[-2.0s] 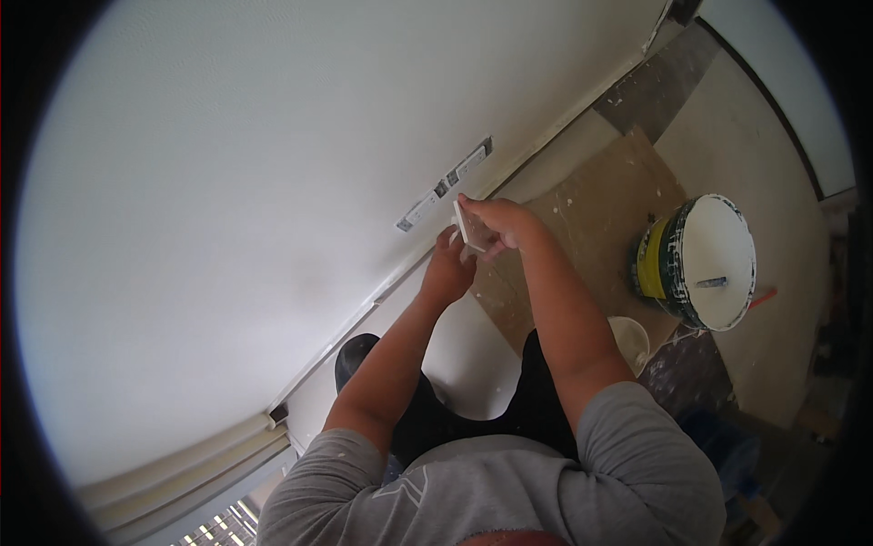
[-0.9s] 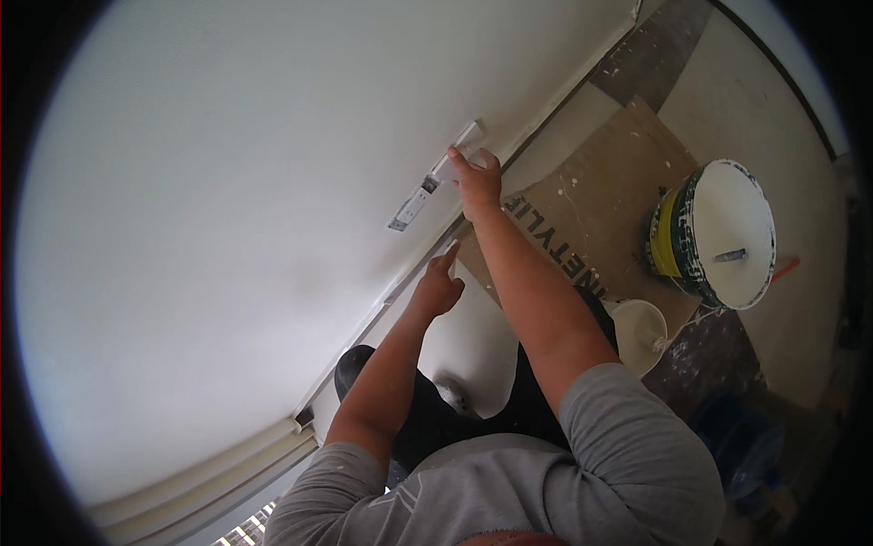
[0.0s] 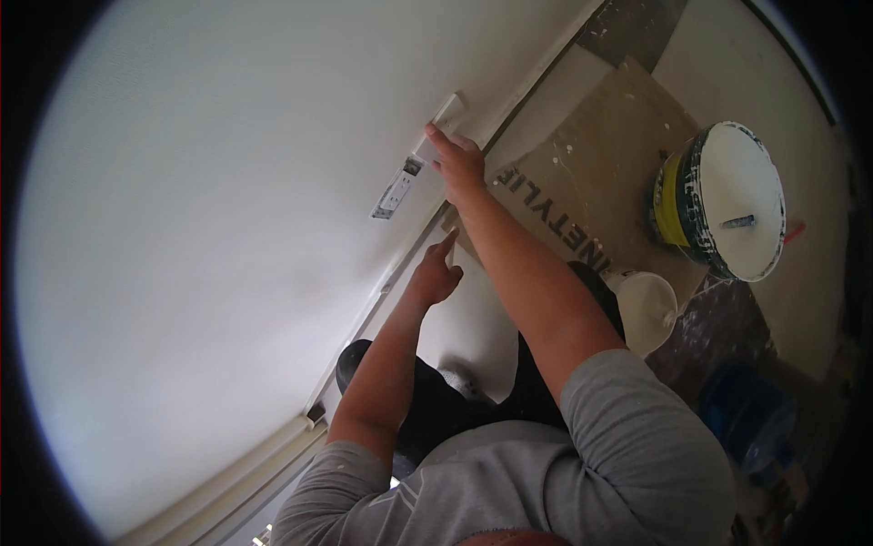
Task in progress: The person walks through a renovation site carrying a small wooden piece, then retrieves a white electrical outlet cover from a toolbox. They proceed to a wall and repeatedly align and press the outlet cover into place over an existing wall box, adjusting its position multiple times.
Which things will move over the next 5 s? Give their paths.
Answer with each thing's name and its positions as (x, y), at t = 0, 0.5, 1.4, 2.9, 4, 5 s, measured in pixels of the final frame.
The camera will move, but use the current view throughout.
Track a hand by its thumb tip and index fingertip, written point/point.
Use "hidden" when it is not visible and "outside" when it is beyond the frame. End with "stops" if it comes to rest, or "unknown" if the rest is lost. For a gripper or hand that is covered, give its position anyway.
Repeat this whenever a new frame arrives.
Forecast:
white outlet cover plate: (441, 128) (437, 128) (464, 117) (448, 148) (442, 131) (438, 131)
white outlet cover plate: (450, 246) (451, 255) (458, 221) (455, 262) (453, 266) (453, 271)
left hand: (457, 271)/(452, 230) (455, 274)/(452, 236) (450, 234)/(439, 211) (440, 247)/(448, 240) stops
right hand: (428, 127)/(438, 137) (422, 130)/(433, 138) (469, 118)/(467, 125) (436, 130)/(461, 129) (435, 121)/(459, 113) (428, 127)/(457, 114)

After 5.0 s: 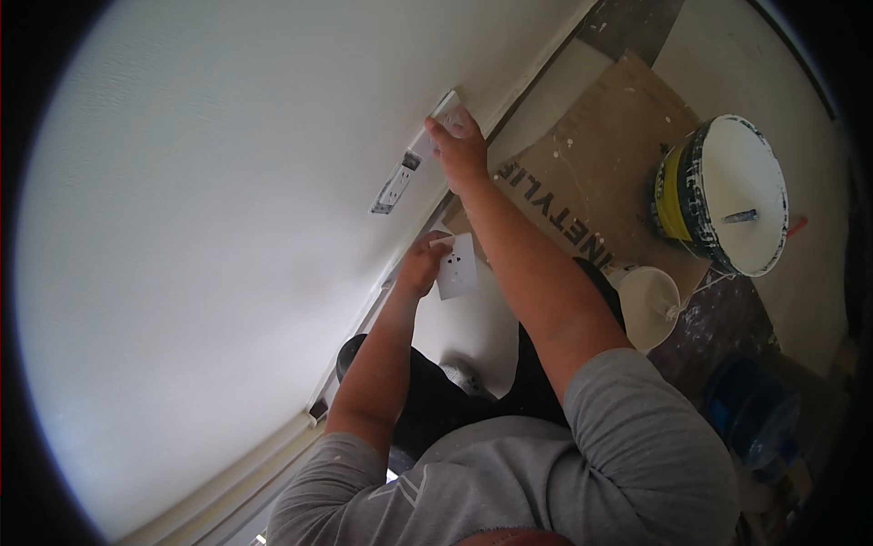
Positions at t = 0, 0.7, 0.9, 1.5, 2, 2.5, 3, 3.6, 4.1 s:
white outlet cover plate: (454, 266) (459, 265) (462, 259) (445, 200) (447, 203) hidden hidden (447, 253) (448, 227)
left hand: (446, 247)/(452, 241) (453, 247)/(457, 239) (457, 244)/(459, 235) (443, 215)/(418, 165) (446, 217)/(416, 169) (439, 205)/(412, 153) (434, 208)/(411, 155) (438, 231)/(440, 223) (440, 172)/(419, 162)
right hand: (428, 121)/(458, 108) (439, 116)/(464, 102) (445, 109)/(465, 101) (451, 106)/(461, 104) (451, 105)/(468, 106) (450, 101)/(459, 102) (456, 96)/(457, 106) (459, 100)/(458, 110) (452, 97)/(452, 111)

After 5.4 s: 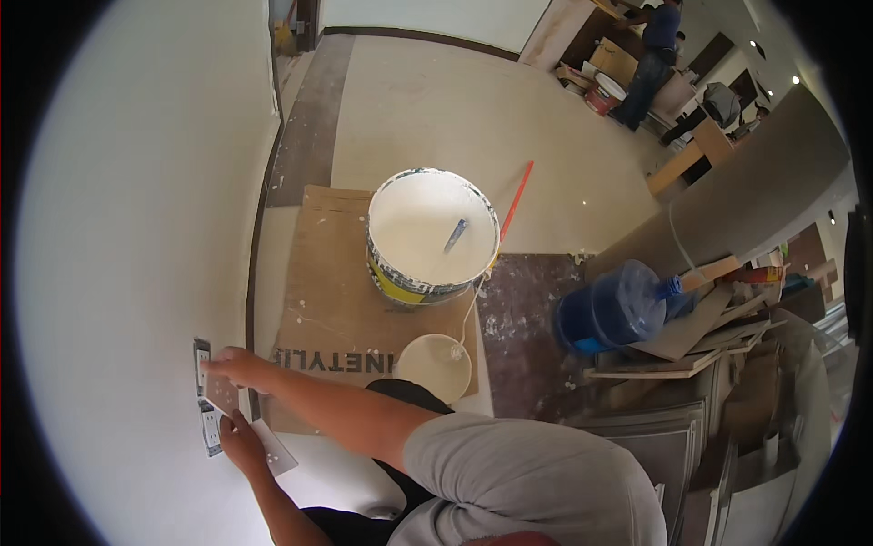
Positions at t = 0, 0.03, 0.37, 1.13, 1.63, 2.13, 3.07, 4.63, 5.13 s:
white outlet cover plate: (221, 390) (223, 388) (245, 379) (237, 367) (226, 363) (244, 362) (214, 365) stops
white outlet cover plate: (273, 448) (274, 447) (274, 438) (298, 452) (299, 470) (304, 464) (299, 474) (279, 445) (285, 444)
left hand: (236, 411)/(235, 415) (236, 410)/(235, 413) (245, 406)/(238, 391) (263, 418)/(249, 407) (279, 441)/(272, 432) (288, 435)/(282, 423) (279, 447)/(275, 435) (247, 411)/(213, 396) (251, 413)/(216, 398)
right hand: (205, 370)/(217, 360) (207, 366)/(222, 366) (235, 349)/(239, 381) (220, 345)/(233, 348) (222, 331)/(223, 335) (251, 326)/(226, 338) (205, 344)/(216, 336) (203, 364)/(219, 333) (203, 366)/(217, 331)

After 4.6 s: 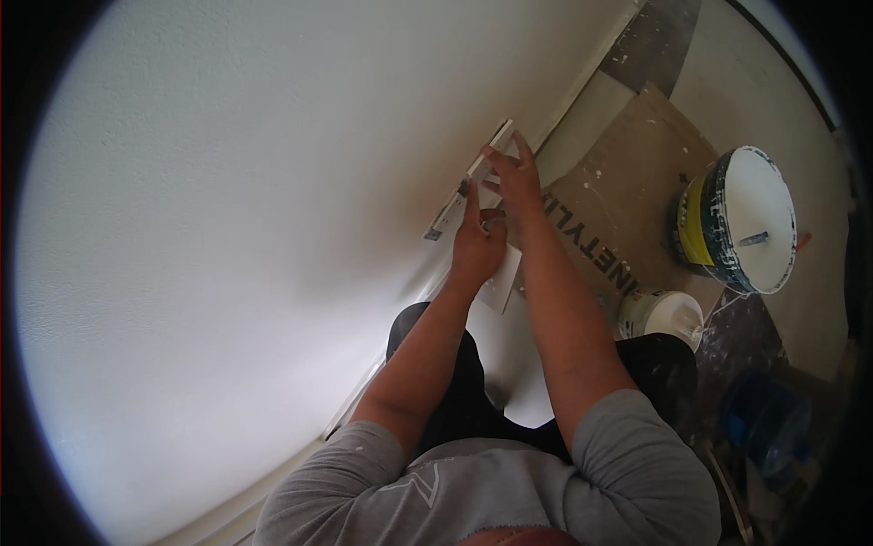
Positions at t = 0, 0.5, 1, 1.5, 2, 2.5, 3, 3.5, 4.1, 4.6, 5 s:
right hand: (486, 150)/(514, 136) (483, 151)/(514, 133) (478, 160)/(513, 134) (486, 152)/(515, 135) (484, 149)/(511, 134) (497, 131)/(507, 133) (511, 123)/(503, 142) (512, 122)/(502, 139) (513, 123)/(501, 139) (514, 127)/(501, 139) (514, 131)/(497, 142)

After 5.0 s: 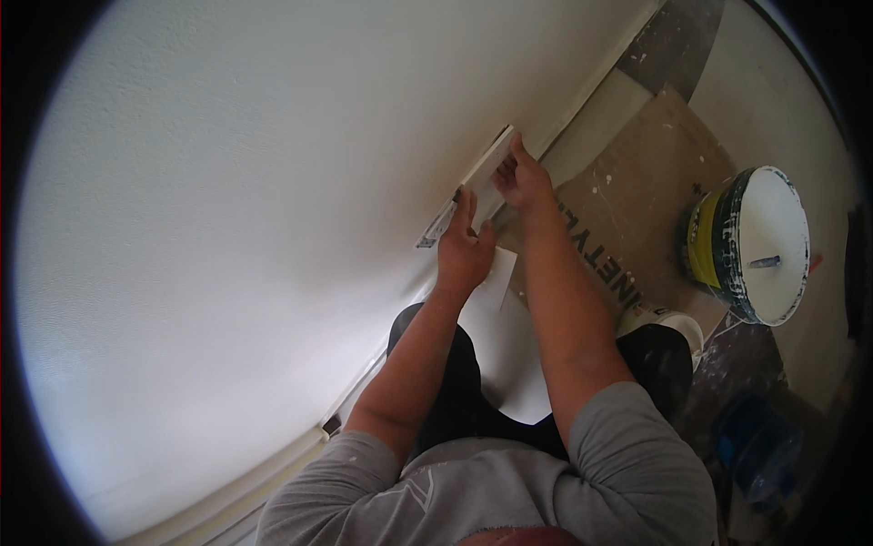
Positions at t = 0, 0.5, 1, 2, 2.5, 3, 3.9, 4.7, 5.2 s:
white outlet cover plate: (488, 167) (485, 166) (486, 166) (485, 164) (506, 184) (508, 181) (490, 167) stops
white outlet cover plate: (496, 277) (496, 276) (491, 275) (494, 275) (494, 281) (515, 256) (501, 268) stops
left hand: (488, 225)/(460, 189) (487, 221)/(458, 187) (486, 222)/(459, 189) (482, 220)/(454, 188) (498, 223)/(477, 196) (509, 203)/(501, 194) (485, 207)/(468, 193) stops
right hand: (519, 132)/(501, 142) (511, 127)/(504, 146) (511, 126)/(507, 147) (510, 123)/(502, 145) (507, 150)/(515, 153) (530, 150)/(505, 180) (501, 131)/(516, 143) stops

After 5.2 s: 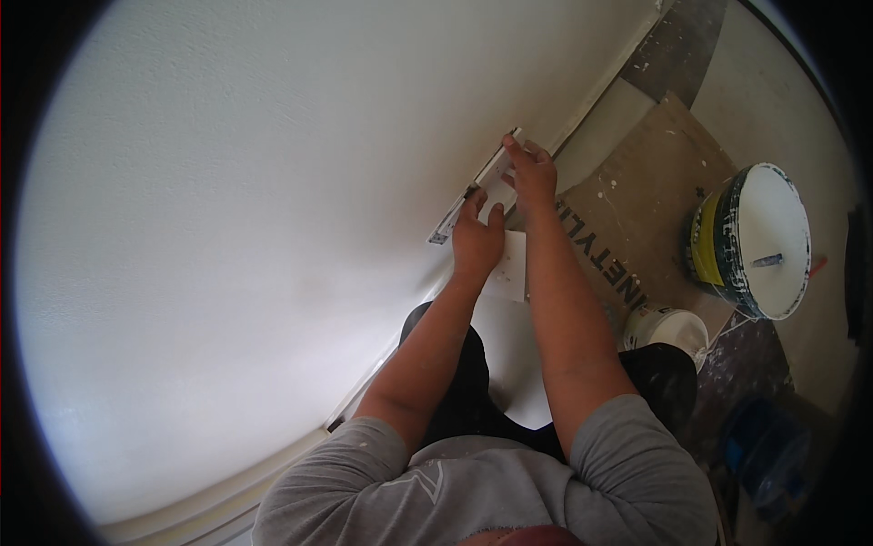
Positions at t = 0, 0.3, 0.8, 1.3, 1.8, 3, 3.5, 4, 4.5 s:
left hand: (499, 208)/(480, 193) (499, 210)/(479, 192) (501, 210)/(477, 190) (498, 210)/(475, 189) (495, 227)/(475, 206) (494, 216)/(472, 189) stops
right hand: (505, 137)/(523, 145) (504, 139)/(524, 146) (503, 141)/(526, 143) (499, 145)/(524, 142) (489, 174)/(525, 143) (491, 161)/(526, 146) (499, 152)/(524, 143) (526, 130)/(518, 146) (527, 140)/(514, 154)

